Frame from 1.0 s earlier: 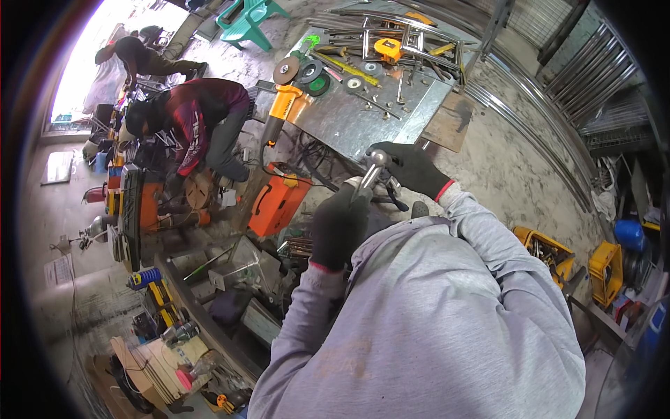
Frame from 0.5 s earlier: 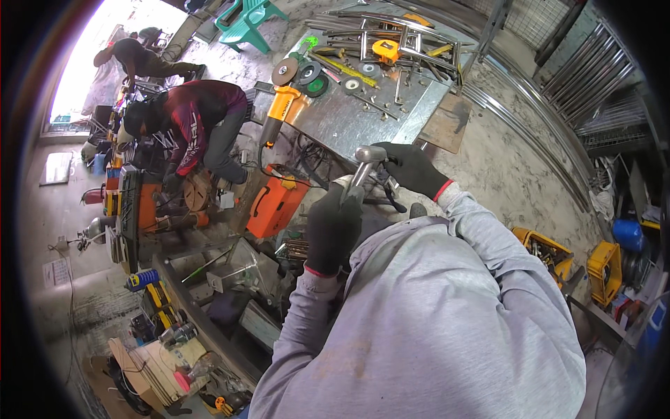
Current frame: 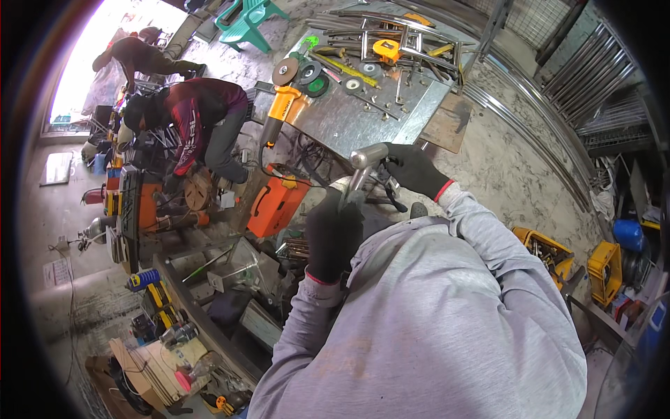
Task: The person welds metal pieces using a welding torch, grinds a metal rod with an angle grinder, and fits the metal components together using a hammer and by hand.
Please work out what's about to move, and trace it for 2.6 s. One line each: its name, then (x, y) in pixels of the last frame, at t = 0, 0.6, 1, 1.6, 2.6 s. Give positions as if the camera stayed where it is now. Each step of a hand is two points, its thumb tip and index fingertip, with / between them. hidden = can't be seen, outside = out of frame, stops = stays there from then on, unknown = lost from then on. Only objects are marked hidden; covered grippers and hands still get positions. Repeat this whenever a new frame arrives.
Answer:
T-shaped steel hammer: (361, 171) (361, 169) (291, 169) (313, 170) (250, 152)
small metal rod assembly: (389, 183) (386, 184) (387, 175) (385, 181) (399, 172)
left hand: (353, 199)/(353, 197) (353, 193)/(354, 196) (311, 188)/(321, 183) (332, 164)/(329, 151) (231, 152)/(239, 119)
right hand: (387, 165)/(371, 149) (386, 165)/(370, 148) (387, 163)/(375, 134) (376, 162)/(365, 146) (390, 151)/(375, 135)

